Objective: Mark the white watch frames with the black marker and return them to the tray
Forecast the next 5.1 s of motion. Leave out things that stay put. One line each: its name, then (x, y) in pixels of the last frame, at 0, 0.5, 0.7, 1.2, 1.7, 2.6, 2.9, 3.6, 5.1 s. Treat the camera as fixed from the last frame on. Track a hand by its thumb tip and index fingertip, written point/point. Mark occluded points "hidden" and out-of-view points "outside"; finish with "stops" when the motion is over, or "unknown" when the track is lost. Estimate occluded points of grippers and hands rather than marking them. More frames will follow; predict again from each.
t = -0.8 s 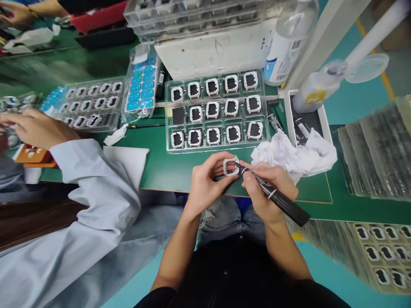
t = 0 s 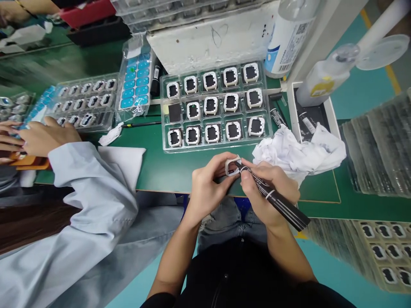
black marker: (275, 198) (274, 200) (269, 203) (275, 200) (286, 196) (284, 200) (283, 201) (287, 206) (274, 207)
white watch frame: (233, 166) (234, 166) (233, 167) (235, 167) (234, 167) (176, 109) (176, 110) (175, 114) (175, 114)
white watch frame: (193, 110) (193, 110) (193, 110) (193, 110) (193, 110) (193, 110) (193, 110) (205, 148) (239, 170)
left hand: (238, 173)/(236, 158) (236, 173)/(237, 158) (235, 174)/(237, 158) (238, 174)/(238, 160) (246, 181)/(238, 158) (181, 114)/(172, 98) (188, 111)/(179, 97) (217, 147)/(201, 136) (242, 176)/(243, 160)
right hand: (242, 173)/(248, 177) (241, 171)/(246, 176) (239, 175)/(243, 178) (244, 171)/(249, 177) (249, 172)/(254, 178) (252, 176)/(261, 179) (252, 177)/(261, 180) (255, 181)/(265, 182) (244, 177)/(249, 181)

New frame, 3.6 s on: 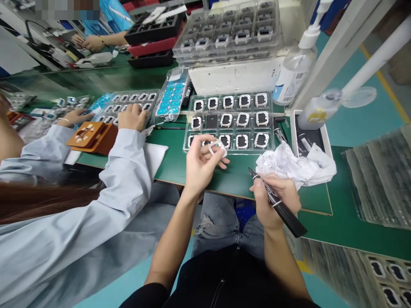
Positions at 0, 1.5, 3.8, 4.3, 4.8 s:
black marker: (278, 204) (268, 203) hidden hidden (335, 224)
white watch frame: (218, 150) (242, 173) (238, 170) (238, 171) (213, 123)
left hand: (227, 150)/(216, 141) (244, 179)/(246, 165) (245, 184)/(239, 162) (246, 184)/(238, 162) (222, 138)/(211, 118)
right hand: (254, 181)/(262, 182) (245, 178)/(249, 180) unknown

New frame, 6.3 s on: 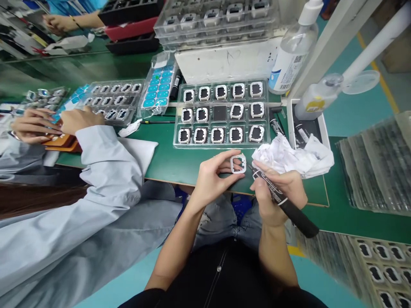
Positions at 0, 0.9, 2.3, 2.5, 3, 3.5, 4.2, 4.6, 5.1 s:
black marker: (284, 203) (272, 199) (280, 198) (280, 198) (278, 203) (272, 201) (288, 206) (286, 205) (291, 205)
white watch frame: (238, 163) (239, 168) (239, 169) (239, 168) (238, 167) (238, 167) (220, 109) (221, 110) (222, 114)
white watch frame: (237, 110) (237, 110) (237, 110) (237, 110) (237, 110) (237, 110) (237, 110) (237, 111) (234, 139)
left hand: (245, 176)/(241, 154) (241, 176)/(244, 160) (245, 178)/(244, 161) (245, 180)/(243, 160) (244, 180)/(244, 159) (241, 176)/(243, 158) (221, 118)/(222, 99) (238, 118)/(237, 109) (244, 153)/(238, 127)
right hand: (252, 180)/(264, 180) (245, 174)/(250, 175) (250, 175)/(255, 179) (251, 176)/(256, 178) (248, 179)/(254, 178) (246, 176)/(251, 180) (267, 179)/(278, 179) (264, 179)/(275, 179) (269, 181)/(280, 180)

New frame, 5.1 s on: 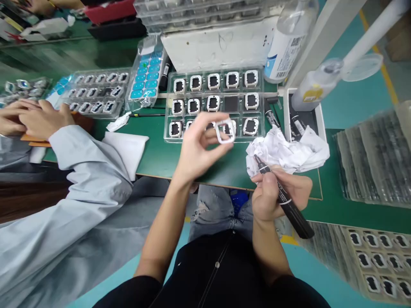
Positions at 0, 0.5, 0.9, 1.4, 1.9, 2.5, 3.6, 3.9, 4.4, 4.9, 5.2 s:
black marker: (284, 199) (269, 194) (266, 193) (257, 197) (263, 197) (265, 195) (267, 195) (266, 195) (271, 194) (272, 194) (275, 196)
white watch frame: (225, 131) (232, 160) (234, 159) (233, 160) (234, 161) (235, 162) (237, 163) (237, 164) stops
left hand: (238, 146)/(232, 118) (238, 170)/(239, 153) (238, 170)/(240, 154) (237, 170)/(239, 155) (238, 169)/(240, 156) (238, 170)/(240, 155) (240, 172)/(240, 156) (240, 171)/(241, 157) (240, 172)/(242, 157) (241, 174)/(240, 156) (244, 175)/(241, 155)
right hand: (263, 175)/(274, 173) (241, 172)/(246, 170) (241, 169)/(245, 169) (238, 171)/(240, 172) (241, 169)/(244, 171) (242, 169)/(244, 171) (243, 170)/(246, 171) (243, 170)/(246, 171) (247, 169)/(249, 172) (247, 171)/(249, 172) (249, 172)/(253, 173)

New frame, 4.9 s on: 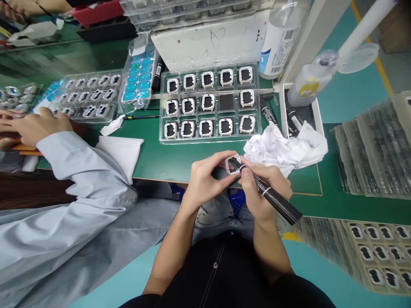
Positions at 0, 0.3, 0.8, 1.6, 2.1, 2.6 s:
black marker: (270, 192) (274, 194) (281, 199) (347, 155) (334, 152) (325, 150)
white watch frame: (233, 164) (234, 164) (224, 119) hidden hidden hidden
left hand: (239, 173)/(237, 154) (242, 174)/(237, 154) (234, 128)/(228, 100) (248, 106)/(251, 85) (250, 106)/(249, 91) (249, 107)/(250, 92)
right hand: (243, 169)/(246, 171) (246, 170)/(250, 172) (258, 175)/(267, 175) (342, 141)/(347, 144) unknown

